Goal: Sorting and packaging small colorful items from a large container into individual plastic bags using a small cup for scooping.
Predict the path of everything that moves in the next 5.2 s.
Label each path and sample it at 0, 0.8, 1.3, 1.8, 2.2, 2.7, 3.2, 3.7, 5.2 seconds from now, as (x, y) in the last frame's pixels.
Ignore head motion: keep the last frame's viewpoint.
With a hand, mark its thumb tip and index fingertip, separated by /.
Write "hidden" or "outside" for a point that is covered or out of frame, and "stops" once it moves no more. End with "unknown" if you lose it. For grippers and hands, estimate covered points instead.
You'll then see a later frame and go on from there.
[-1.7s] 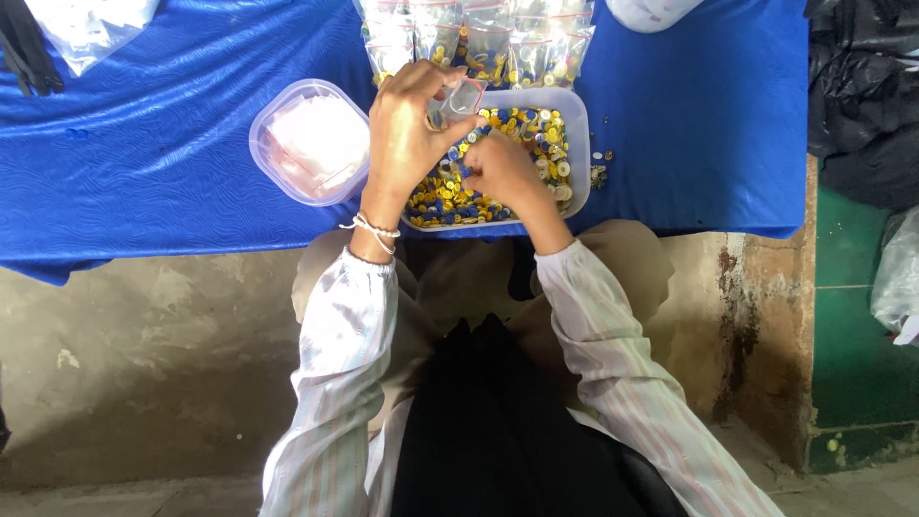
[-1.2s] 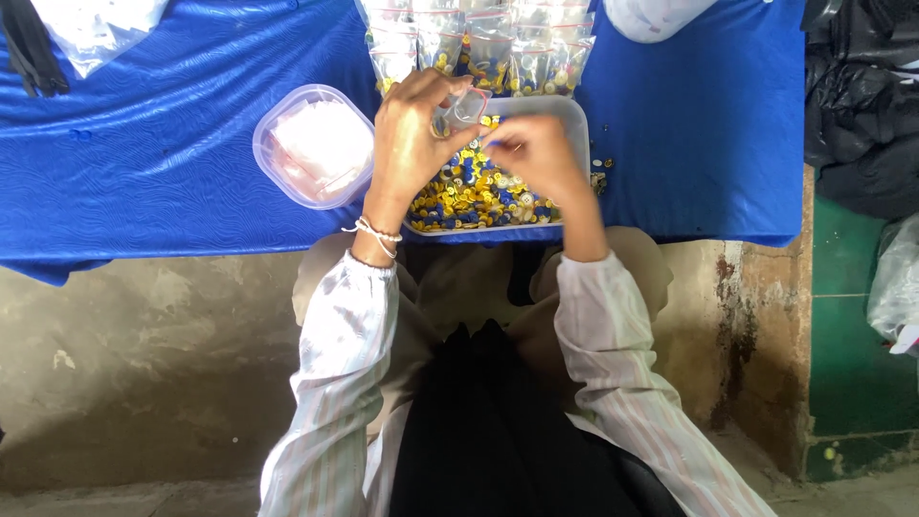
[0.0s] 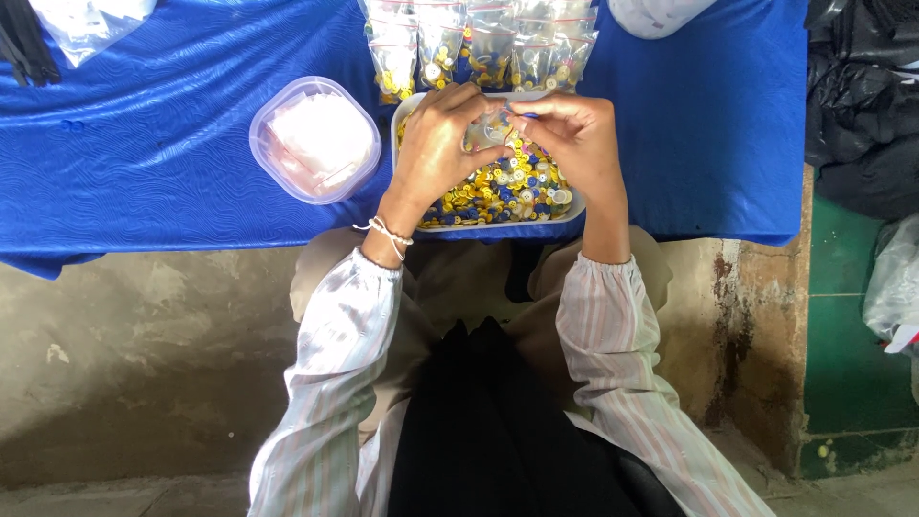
pink and white button: hidden hidden hidden hidden (537, 114) (520, 121) (512, 124) hidden hidden
right hand: (508, 121)/(509, 104) (509, 117)/(513, 96) (528, 126)/(531, 138) (502, 141)/(503, 142) (535, 107)/(540, 104) (515, 118)/(523, 101) (505, 116)/(516, 107) (516, 124)/(511, 130) (524, 108)/(522, 106)

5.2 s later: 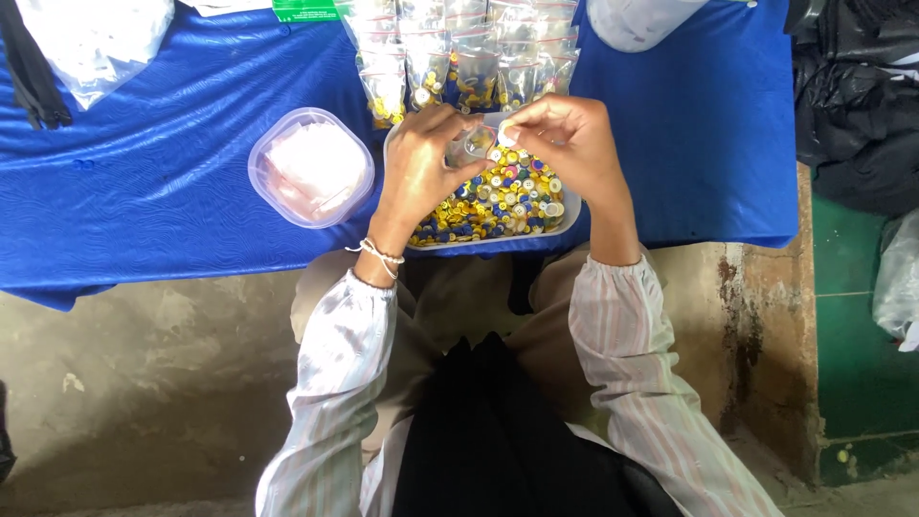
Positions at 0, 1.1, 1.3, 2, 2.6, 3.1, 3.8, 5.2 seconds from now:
white button: (507, 136) (488, 129) (489, 131) hidden hidden hidden hidden hidden
left hand: (492, 162)/(475, 127) (483, 160)/(478, 125) (483, 161)/(478, 125) (491, 153)/(471, 119) (482, 151)/(463, 112) (494, 162)/(476, 132) (492, 163)/(476, 129) (486, 151)/(469, 121)
right hand: (505, 129)/(502, 127) (485, 143)/(493, 130) (484, 145)/(490, 126) (480, 191)/(503, 195) (497, 140)/(496, 136) (500, 126)/(505, 118) (489, 131)/(489, 123) (486, 170)/(488, 171)

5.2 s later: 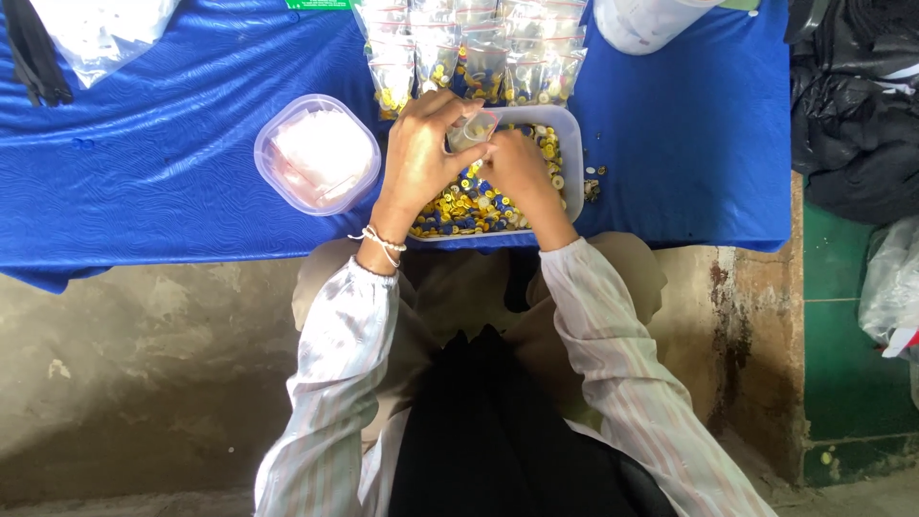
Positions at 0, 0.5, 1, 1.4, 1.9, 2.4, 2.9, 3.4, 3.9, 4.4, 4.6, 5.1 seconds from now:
blue and white button: hidden (490, 155) (518, 119) (504, 128) (497, 126) hidden hidden hidden hidden hidden hidden hidden
right hand: (489, 164)/(492, 165) (488, 160)/(503, 167) (516, 118)/(522, 111) (504, 120)/(509, 114) (496, 120)/(501, 120) (504, 126)/(487, 119) (475, 172)/(476, 171) (465, 178)/(464, 178) (516, 122)/(516, 115) (507, 124)/(507, 108) (502, 120)/(513, 100) (515, 100)/(520, 92)

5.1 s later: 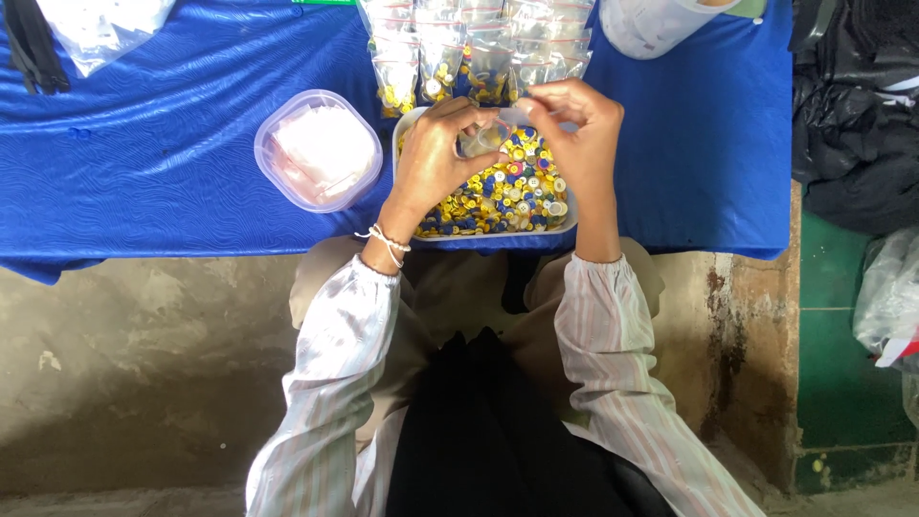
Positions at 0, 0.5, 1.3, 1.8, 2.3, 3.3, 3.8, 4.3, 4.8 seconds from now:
small clear zip bag: (484, 138) (473, 124) (476, 129) (484, 138) (482, 138) (469, 109) (470, 115) (481, 137) (480, 137)
yellow button: hidden hidden (529, 123) (519, 125) (509, 125) hidden hidden hidden hidden
left hand: (506, 157)/(497, 122) (499, 138)/(484, 97) (498, 145)/(487, 105) (503, 158)/(495, 121) (504, 158)/(494, 119) (495, 123)/(475, 86) (491, 127)/(478, 90) (508, 154)/(497, 118) (506, 154)/(497, 116)
right hand: (522, 101)/(527, 92) (451, 206)/(473, 200) (524, 122)/(522, 114) (514, 123)/(524, 113) (505, 125)/(518, 111) (441, 212)/(465, 201) (483, 156)/(478, 158) (505, 116)/(510, 109) (506, 121)/(511, 114)

